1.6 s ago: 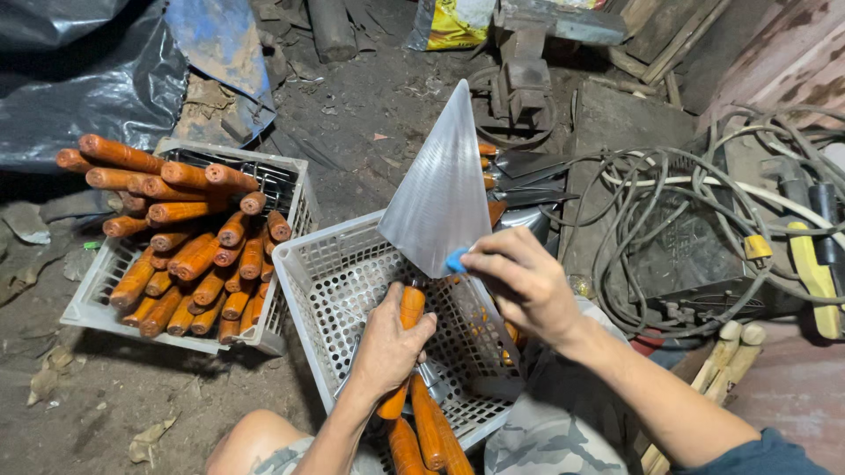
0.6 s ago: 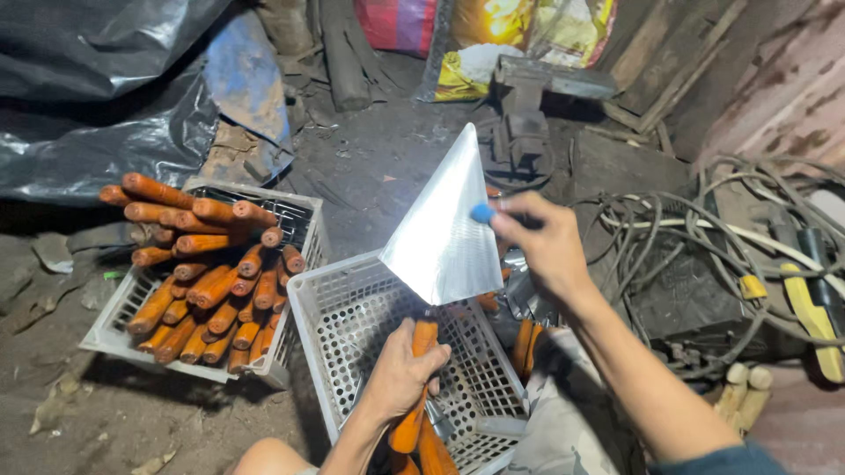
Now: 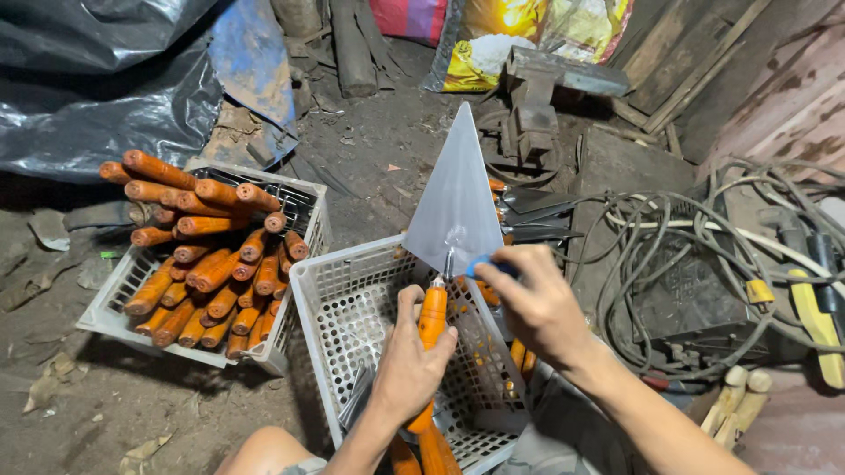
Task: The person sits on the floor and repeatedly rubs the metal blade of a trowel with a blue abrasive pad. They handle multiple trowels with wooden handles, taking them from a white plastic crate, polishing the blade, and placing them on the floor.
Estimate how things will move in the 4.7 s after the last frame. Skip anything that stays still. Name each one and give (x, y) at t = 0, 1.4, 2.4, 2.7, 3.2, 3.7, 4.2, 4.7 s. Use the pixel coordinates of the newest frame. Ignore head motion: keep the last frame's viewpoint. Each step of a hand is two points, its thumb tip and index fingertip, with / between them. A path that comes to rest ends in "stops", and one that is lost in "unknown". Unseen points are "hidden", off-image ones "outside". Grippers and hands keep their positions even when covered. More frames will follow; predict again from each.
small blue abrasive pad: (477, 268) (472, 233) (551, 229) (582, 233) (642, 245) (676, 257) (665, 256) (602, 300)
steel trowel with orange wooden handle: (445, 260) (442, 293) (359, 369) (369, 390) (374, 373) stops
steel trowel with orange wooden handle: hidden hidden hidden hidden hidden (520, 300) (513, 260) (404, 182)
left hand: (451, 329)/(425, 292) (423, 360)/(442, 324) (377, 397)/(378, 372) (392, 417)/(375, 408) (540, 314)/(538, 317) (511, 299)/(506, 302) (507, 270)/(502, 271) (395, 258)/(377, 233)
right hand: (510, 291)/(484, 267) (494, 241)/(482, 218) (552, 239)/(557, 228) (583, 240)/(590, 229) (647, 251)/(657, 237) (683, 264)/(692, 251) (668, 262)/(676, 251) (603, 302)/(607, 290)

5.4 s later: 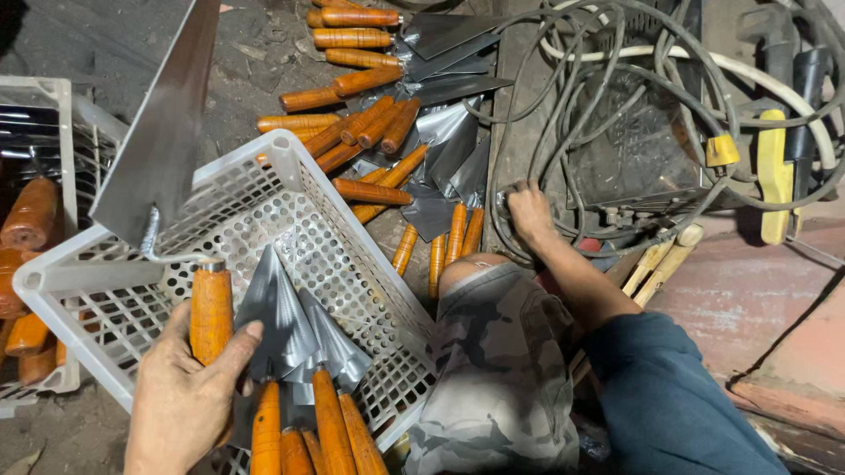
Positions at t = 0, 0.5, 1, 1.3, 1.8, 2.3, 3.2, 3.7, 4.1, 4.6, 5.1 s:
small blue abrasive pad: (536, 174) (526, 158) (250, 326) (237, 308) (294, 357) (262, 340) (191, 343) outside (291, 328) (200, 368) (287, 329)
steel trowel with orange wooden handle: (161, 218) (234, 237) (233, 346) (231, 377) (243, 361) (274, 356) (285, 361) (296, 351) (226, 306) (227, 296) (188, 290)
left hand: (254, 334)/(230, 303) (293, 358)/(286, 301) outside/(321, 447) outside outside outside/(331, 463) outside/(349, 440) outside/(343, 448) (293, 456)/(307, 405) (284, 419)/(288, 374) (211, 373)/(173, 324)
right hand: (515, 204)/(512, 195) (536, 159)/(536, 140) (322, 346)/(249, 335) (321, 303)/(246, 303) (364, 374)/(305, 375) (334, 352)/(280, 340) (280, 348)/(197, 346) outside (367, 327)/(292, 315) (278, 376)/(199, 377) (340, 348)/(288, 338)

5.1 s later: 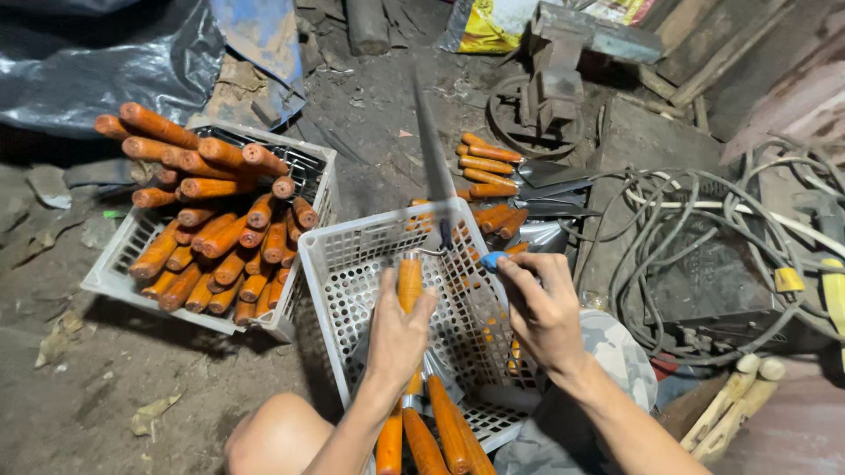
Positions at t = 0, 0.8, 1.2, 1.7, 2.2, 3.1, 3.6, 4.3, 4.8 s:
small blue abrasive pad: (492, 261) (454, 252) (510, 243) (497, 209) (496, 189) (492, 244) (505, 244) (519, 279) (514, 170)
steel trowel with orange wooden handle: (433, 237) (454, 235) (447, 245) (474, 267) (479, 265) (447, 259) (458, 265) (440, 244) (464, 276)
left hand: (433, 285)/(406, 261) (467, 310)/(455, 337) (465, 322)/(456, 316) (469, 344)/(469, 321) (470, 346)/(465, 318) (456, 330)/(444, 324) (463, 335)/(450, 335) (456, 316)/(445, 312) (460, 347)/(454, 330)
right hand: (512, 288)/(502, 258) (481, 261)/(474, 249) (536, 259)/(524, 243) (520, 218)/(516, 198) (509, 204)/(511, 187) (529, 270)/(510, 242) (532, 257)/(526, 236) (535, 283)/(534, 268) (532, 177)/(534, 161)

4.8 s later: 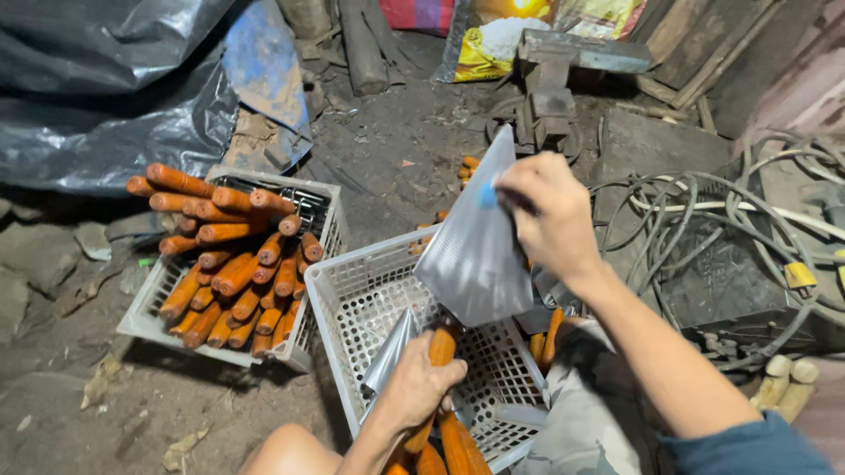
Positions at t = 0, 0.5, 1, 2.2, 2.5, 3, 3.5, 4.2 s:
small blue abrasive pad: (488, 194) (561, 217) (526, 251) (598, 309) (599, 308) (599, 308) (600, 308) (635, 291)
steel trowel with orange wooden handle: (461, 298) (426, 302) (404, 339) (402, 373) stops
steel trowel with orange wooden handle: hidden hidden hidden (512, 294) (498, 302) (506, 305) (518, 220) (366, 214)
left hand: (462, 367)/(455, 351) (424, 360)/(412, 331) (416, 363)/(391, 332) (497, 280)/(496, 277) (494, 288)/(485, 283) (498, 292)/(493, 290) (510, 222)/(505, 209) (366, 266)/(352, 246)
right hand: (507, 198)/(505, 184) (572, 221)/(574, 212) (534, 256)/(538, 245) (609, 314)/(603, 298) (600, 322)/(598, 316) (601, 322)/(600, 317) (612, 316)/(606, 301) (636, 289)/(641, 278)

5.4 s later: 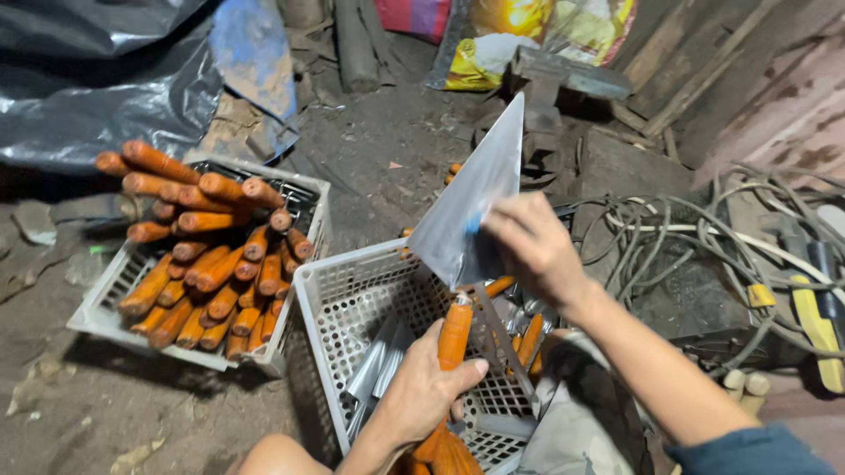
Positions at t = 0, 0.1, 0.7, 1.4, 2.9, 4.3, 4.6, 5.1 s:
small blue abrasive pad: (474, 223) (495, 174) (500, 237) (456, 258) (484, 267) hidden hidden (504, 225)
steel trowel with orange wooden handle: (463, 264) (472, 262) (471, 271) (474, 283) (427, 259) (458, 250) (466, 256) (468, 281)
left hand: (482, 367)/(478, 328) (488, 371)/(483, 332) (488, 376)/(483, 342) (489, 383)/(483, 348) (449, 328)/(432, 304) (458, 326)/(461, 337) (467, 346)/(466, 350) (470, 351)/(464, 325)
right hand: (501, 237)/(488, 219) (517, 197)/(510, 173) (523, 251)/(515, 230) (486, 267)/(470, 247) (510, 291)/(493, 260) (483, 276)/(473, 261) (498, 282)/(492, 261) (516, 245)/(511, 223)

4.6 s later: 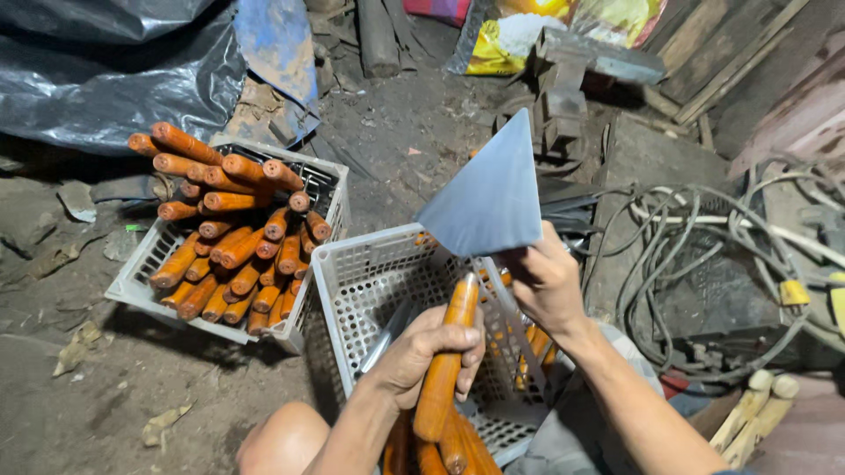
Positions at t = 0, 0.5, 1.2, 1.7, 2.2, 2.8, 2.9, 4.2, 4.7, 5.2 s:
small blue abrasive pad: hidden (516, 211) (464, 278) (447, 255) (549, 137) (531, 219) (571, 153) (486, 251) (585, 88) (526, 261)
steel trowel with orange wooden handle: (475, 241) (478, 267) (476, 268) (482, 260) (480, 269) (475, 273) (484, 284) (482, 239) (494, 256) (455, 234)
left hand: (473, 333)/(472, 337) (477, 337)/(472, 311) (469, 340)/(471, 310) (461, 341)/(455, 324) (469, 341)/(452, 308) (471, 339)/(461, 327) (472, 350)/(460, 322) (487, 338)/(460, 286) (487, 349)/(462, 295) (467, 319)/(442, 285)
right hand: (508, 270)/(503, 248) (528, 232)/(524, 209) (505, 290)/(481, 268) (485, 276)/(466, 246) (561, 153)/(561, 131) (555, 229)/(549, 206) (586, 161)/(592, 143) (510, 274)/(489, 249) (607, 104)/(601, 77) (538, 275)/(535, 254)

